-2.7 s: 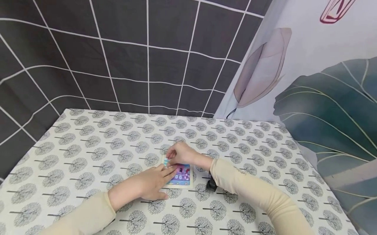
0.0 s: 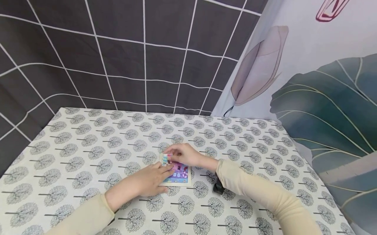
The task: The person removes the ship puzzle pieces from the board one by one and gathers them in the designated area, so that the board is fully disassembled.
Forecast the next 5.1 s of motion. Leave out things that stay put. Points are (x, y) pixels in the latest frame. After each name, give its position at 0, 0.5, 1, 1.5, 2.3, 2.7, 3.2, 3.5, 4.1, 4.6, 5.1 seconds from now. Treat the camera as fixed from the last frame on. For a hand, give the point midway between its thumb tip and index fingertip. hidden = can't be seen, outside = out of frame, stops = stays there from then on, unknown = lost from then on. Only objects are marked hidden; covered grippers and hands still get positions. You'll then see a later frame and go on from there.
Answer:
turquoise and pink corner puzzle piece: (166, 159) (176, 160) (187, 164) (195, 163) (195, 160) (194, 160) (194, 160) (195, 161) stops
left hand: (174, 180) (174, 180) (173, 182) (173, 182) (177, 177) (181, 179) stops
right hand: (168, 156) (180, 158) (189, 163) (196, 162) (197, 160) (197, 160) (196, 159) (195, 158) (182, 155) (172, 158) (171, 161)

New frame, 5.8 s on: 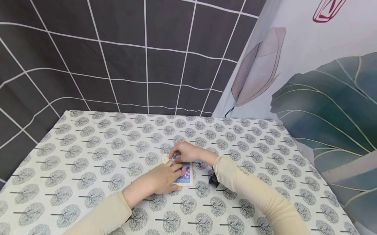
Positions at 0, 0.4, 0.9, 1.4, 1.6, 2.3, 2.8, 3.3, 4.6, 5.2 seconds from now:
blue and pink ship-cabin puzzle piece: (175, 159) (175, 159) (176, 159) (175, 161) (175, 160) (182, 163) (191, 166) (204, 164) (211, 161) (212, 161)
right hand: (174, 162) (175, 162) (175, 161) (177, 160) (177, 159) (185, 160) (195, 165) (207, 163) (214, 160) (213, 159)

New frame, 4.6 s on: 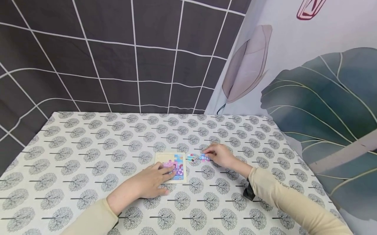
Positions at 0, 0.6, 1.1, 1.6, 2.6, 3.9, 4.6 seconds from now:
right hand: (207, 156) (206, 156) (198, 153) (185, 154) (178, 162) (178, 159) (180, 156)

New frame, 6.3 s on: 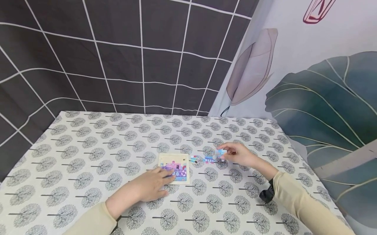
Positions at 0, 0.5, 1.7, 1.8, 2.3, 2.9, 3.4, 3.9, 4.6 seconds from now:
right hand: (222, 155) (223, 160) (222, 160) (222, 160) (221, 158) (204, 155) (190, 152) (178, 159) (167, 166)

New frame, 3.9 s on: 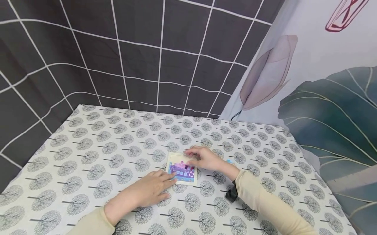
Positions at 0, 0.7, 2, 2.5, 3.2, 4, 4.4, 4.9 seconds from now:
purple ship-bow puzzle piece: (173, 166) (174, 166) (174, 165) (180, 163) (193, 167) (203, 172) stops
right hand: (187, 159) (176, 165) (175, 167) (182, 162) (196, 167) (204, 174) stops

